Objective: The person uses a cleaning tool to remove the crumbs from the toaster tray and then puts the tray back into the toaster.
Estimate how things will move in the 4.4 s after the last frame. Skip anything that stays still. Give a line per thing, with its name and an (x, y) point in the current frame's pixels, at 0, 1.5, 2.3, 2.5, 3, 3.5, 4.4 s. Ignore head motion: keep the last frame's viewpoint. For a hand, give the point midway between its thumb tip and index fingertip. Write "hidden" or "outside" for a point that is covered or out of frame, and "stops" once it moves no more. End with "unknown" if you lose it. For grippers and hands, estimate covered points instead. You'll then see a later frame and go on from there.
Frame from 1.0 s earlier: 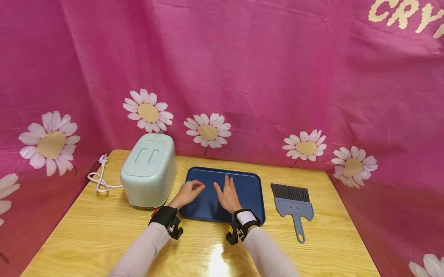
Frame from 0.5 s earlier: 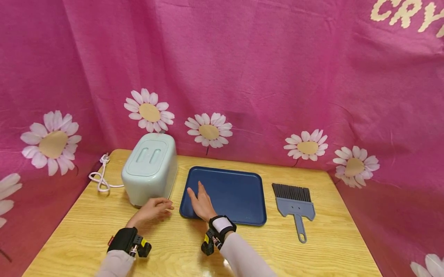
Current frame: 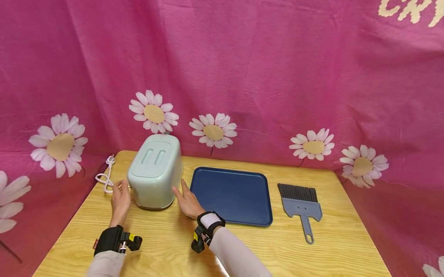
mint green toaster: (155, 172) (164, 183) (165, 183) (165, 183) (166, 183) (165, 183) hidden
left hand: (132, 179) (154, 189) (166, 187) (170, 192) stops
right hand: (183, 180) (187, 193) (172, 224) (170, 220) (168, 220) (167, 222) (168, 224)

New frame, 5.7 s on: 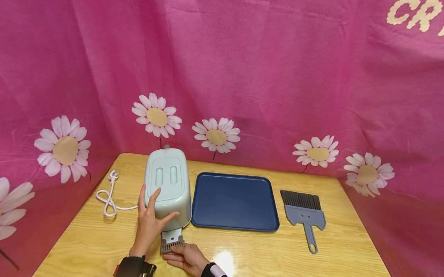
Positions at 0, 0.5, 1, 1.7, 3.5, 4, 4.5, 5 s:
metal crumb tray with gray handle: (172, 240) (172, 243) (172, 245) (174, 247) hidden hidden (232, 239) (231, 228)
left hand: (174, 199) (174, 199) (174, 199) (175, 199) (174, 199) (174, 199) (170, 201) (215, 226)
right hand: (174, 242) (175, 247) (175, 251) (178, 258) unknown

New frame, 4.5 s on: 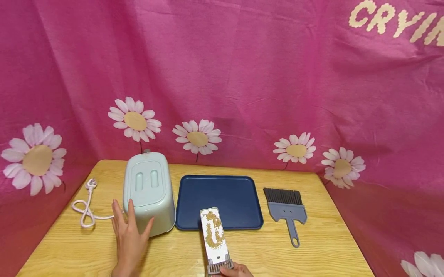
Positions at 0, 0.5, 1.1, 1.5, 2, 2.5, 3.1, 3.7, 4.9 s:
metal crumb tray with gray handle: (215, 239) (214, 228) (212, 217) (211, 215) (200, 212) (200, 215) (197, 218) stops
blue-gray hand brush: (287, 211) (287, 211) (287, 211) (287, 211) (287, 211) (287, 211) (290, 208) (289, 214) (271, 197)
left hand: (150, 205) (198, 228) (211, 231) (208, 230) (194, 227) (192, 229) (190, 231) stops
right hand: (220, 259) (215, 249) (208, 237) (206, 234) (223, 238) (280, 228) (299, 222) (300, 229) (295, 206)

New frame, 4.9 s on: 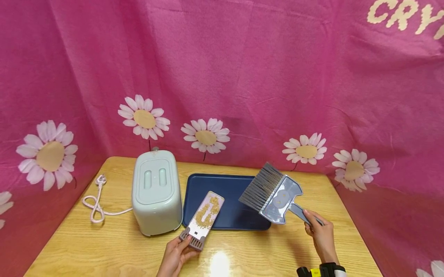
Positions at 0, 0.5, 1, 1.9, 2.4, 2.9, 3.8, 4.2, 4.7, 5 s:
metal crumb tray with gray handle: (205, 218) (205, 218) (206, 217) (201, 218) (203, 217) (204, 216) (206, 214) (206, 210) (207, 206) (202, 211)
blue-gray hand brush: (280, 198) (280, 199) (256, 203) (235, 209) (239, 205) (244, 203) (250, 204) (256, 202) (255, 191) (237, 199)
left hand: (196, 229) (197, 229) (198, 228) (200, 225) (199, 224) (199, 224) (198, 225) (197, 221) (199, 216) (201, 214)
right hand: (304, 208) (309, 203) (291, 189) (257, 181) (263, 182) (267, 183) (277, 188) (283, 190) (284, 181) (263, 177)

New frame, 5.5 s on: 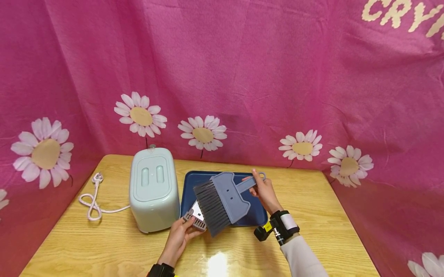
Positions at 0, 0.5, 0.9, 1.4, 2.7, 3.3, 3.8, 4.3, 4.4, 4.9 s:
metal crumb tray with gray handle: (197, 212) (200, 205) (202, 202) (202, 203) (203, 202) (195, 211) (199, 208) (201, 202) stops
blue-gray hand brush: (228, 199) (235, 194) (239, 192) (244, 192) (247, 191) (226, 196) (233, 193) (238, 189) (239, 189) (242, 190)
right hand: (250, 173) (258, 172) (264, 175) (267, 178) (271, 178) (247, 175) (255, 175) (262, 176) (263, 177) (267, 181)

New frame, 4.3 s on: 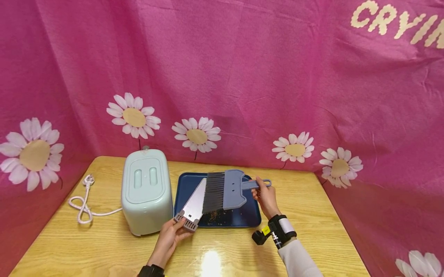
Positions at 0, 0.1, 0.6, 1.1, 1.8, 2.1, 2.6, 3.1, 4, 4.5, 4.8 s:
metal crumb tray with gray handle: (195, 203) (195, 203) (196, 203) (196, 203) (196, 202) (195, 201) (193, 204) (189, 212) (194, 203) stops
blue-gray hand brush: (232, 190) (232, 190) (236, 191) (238, 192) (242, 194) (244, 194) (230, 191) (219, 196) (230, 190) (236, 190) (238, 191)
right hand: (256, 177) (256, 178) (260, 182) (262, 183) (264, 187) (266, 185) (251, 171) (237, 171) (250, 173) (256, 177) (258, 178)

